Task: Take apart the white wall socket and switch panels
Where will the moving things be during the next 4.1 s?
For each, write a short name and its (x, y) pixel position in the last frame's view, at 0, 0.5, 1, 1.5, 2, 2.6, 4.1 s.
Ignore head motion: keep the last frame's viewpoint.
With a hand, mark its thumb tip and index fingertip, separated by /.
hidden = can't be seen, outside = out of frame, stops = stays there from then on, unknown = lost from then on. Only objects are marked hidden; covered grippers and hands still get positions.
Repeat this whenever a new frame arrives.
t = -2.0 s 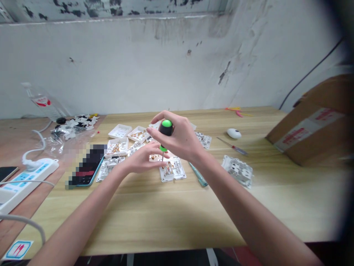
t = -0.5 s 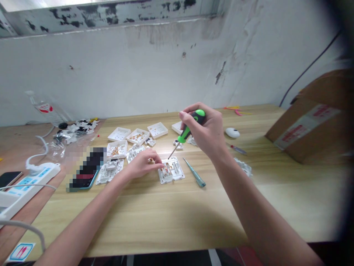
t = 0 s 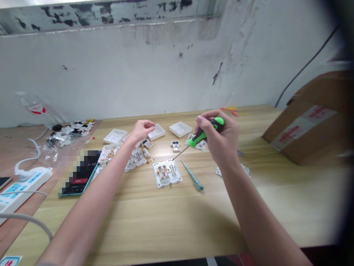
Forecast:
green and black screwdriver: (197, 138) (210, 133) (206, 136) (225, 134) (195, 156) (176, 117) (169, 125)
white socket base with copper contacts: (167, 173) (167, 173) (167, 171) (166, 172) (160, 150) (164, 122) (156, 121)
left hand: (156, 127)/(156, 127) (166, 189)/(162, 160) (164, 182)/(161, 167) (164, 183)/(160, 168) (157, 155)/(158, 145) (155, 142)/(154, 137) (153, 143)/(154, 140)
right hand: (199, 117)/(200, 122) (222, 111)/(224, 120) (214, 117)/(215, 124) (229, 109)/(232, 113) (168, 147)/(174, 156) (168, 121)/(171, 125) (165, 124)/(166, 124)

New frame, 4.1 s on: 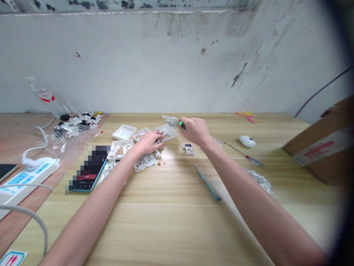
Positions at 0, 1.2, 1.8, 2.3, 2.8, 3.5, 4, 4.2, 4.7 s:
green and black screwdriver: (184, 126) (201, 132) (190, 132) (207, 129) (199, 171) (198, 180) (191, 182) (190, 182) (191, 177)
white socket base with copper contacts: (171, 121) (180, 134) (166, 131) (186, 134) (181, 187) (183, 188) (176, 186) stops
left hand: (165, 143)/(166, 140) (165, 145)/(166, 138) (166, 146)/(166, 138) (160, 143)/(161, 140) (159, 165)/(161, 162) (169, 179)/(174, 180) (168, 181)/(170, 185) (168, 181)/(170, 184) (165, 179)/(171, 179)
right hand: (179, 125)/(180, 125) (186, 134)/(190, 140) (178, 129)/(176, 130) (192, 133)/(193, 133) (190, 175)/(192, 174) (191, 205)/(182, 170) (183, 204)/(183, 178) (183, 203)/(181, 176) (183, 197)/(180, 169)

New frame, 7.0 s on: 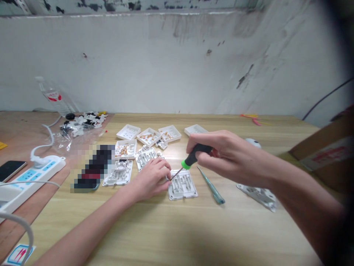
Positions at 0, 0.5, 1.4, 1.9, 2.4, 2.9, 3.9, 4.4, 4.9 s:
green and black screwdriver: (189, 160) (186, 157) (177, 156) (179, 159) (175, 160) (176, 158) (211, 152) (191, 142) (178, 125)
left hand: (171, 182)/(170, 181) (171, 182)/(170, 181) (179, 182)/(174, 177) (177, 185)/(179, 178) (176, 183)/(178, 181) (176, 183)/(175, 183) (172, 173)/(173, 173) (182, 136)/(177, 138) (173, 118)/(171, 125)
right hand: (194, 154)/(195, 159) (184, 149)/(173, 140) (164, 146)/(172, 146) (162, 145)/(171, 150) (162, 150)/(166, 150) (162, 148)/(163, 145) (204, 135)/(207, 126) (178, 141)/(178, 137) (173, 123)/(175, 124)

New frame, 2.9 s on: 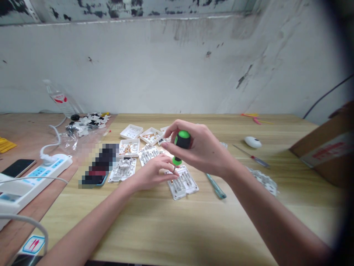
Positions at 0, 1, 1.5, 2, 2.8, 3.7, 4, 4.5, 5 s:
green and black screwdriver: (179, 153) (212, 146) (193, 139) (180, 124) (187, 129) (195, 179) (196, 176) (211, 130) (201, 127)
white socket base with copper contacts: (182, 183) (184, 180) (184, 180) (184, 180) (184, 180) (181, 184) (182, 181) (186, 125) (179, 119)
left hand: (179, 178)/(178, 179) (175, 169)/(176, 169) (185, 134)/(180, 135) (175, 118)/(173, 125) (168, 128)/(168, 133) (168, 158)/(169, 152) (168, 159)/(172, 151) (172, 158)/(170, 158) (173, 148)/(170, 150)
right hand: (166, 143)/(167, 141) (205, 131)/(208, 123) (181, 138)/(181, 135) (175, 123)/(177, 123) (184, 128)/(182, 129) (192, 201)/(179, 175) (190, 194)/(182, 174) (187, 132)/(192, 120) (185, 122)/(184, 114)

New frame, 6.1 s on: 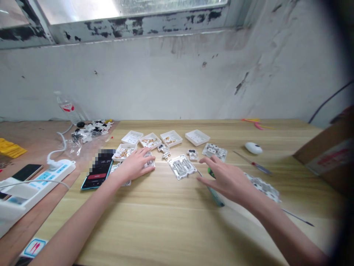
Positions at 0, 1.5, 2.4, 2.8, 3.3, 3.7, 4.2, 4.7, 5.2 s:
green and black screwdriver: (212, 173) (224, 184) (197, 156) (182, 166) (188, 177) (192, 188) (214, 161) stops
white socket base with copper contacts: (182, 167) (176, 161) stops
slim teal tester screwdriver: (215, 195) (215, 195) (215, 195) (215, 195) (215, 195) (215, 195) (220, 174) (216, 179) (231, 196)
white socket panel with faceplate: (215, 152) (215, 152) (215, 152) (215, 152) (215, 152) (215, 152) (215, 152) (220, 155) (185, 139)
small black and white switch module: (192, 155) (192, 155) (191, 157) (157, 156) hidden hidden hidden hidden hidden
left hand: (153, 167)/(155, 159) (170, 164)/(171, 149) (136, 159)/(139, 155) (138, 157)/(143, 151) (139, 157)/(143, 151) (172, 157)/(176, 153) (197, 145)/(197, 143) (219, 160)/(220, 149) (187, 140)/(182, 129)
right hand: (201, 173)/(201, 163) (218, 182)/(213, 176) (190, 160)/(194, 156) (156, 163)/(160, 157) (162, 191)/(154, 186) (180, 184)/(169, 176) (227, 177)/(231, 183) (216, 181)/(216, 180) (233, 195)/(225, 193)

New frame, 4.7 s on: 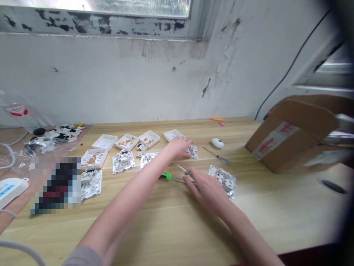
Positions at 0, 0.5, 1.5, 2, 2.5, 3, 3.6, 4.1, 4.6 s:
slim teal tester screwdriver: (189, 174) (200, 189) (167, 175) (167, 183) (163, 188) (155, 197) (157, 193) (159, 190) (161, 190)
white socket panel with faceplate: (190, 151) (157, 140) (141, 180) stops
left hand: (191, 156)/(192, 146) (159, 140)/(156, 130) (142, 195)/(141, 158) (142, 186)/(142, 166) (140, 176)/(142, 164) (141, 177)/(142, 169) (143, 177)/(145, 171) (141, 177)/(145, 172) (140, 174)/(145, 173)
right hand: (187, 176)/(188, 175) (201, 187)/(196, 186) (167, 174)/(164, 174) (168, 182)/(161, 179) (164, 186)/(160, 182) (160, 195)/(155, 192) (163, 197)/(153, 192) (159, 188)/(152, 186) (164, 190)/(157, 187)

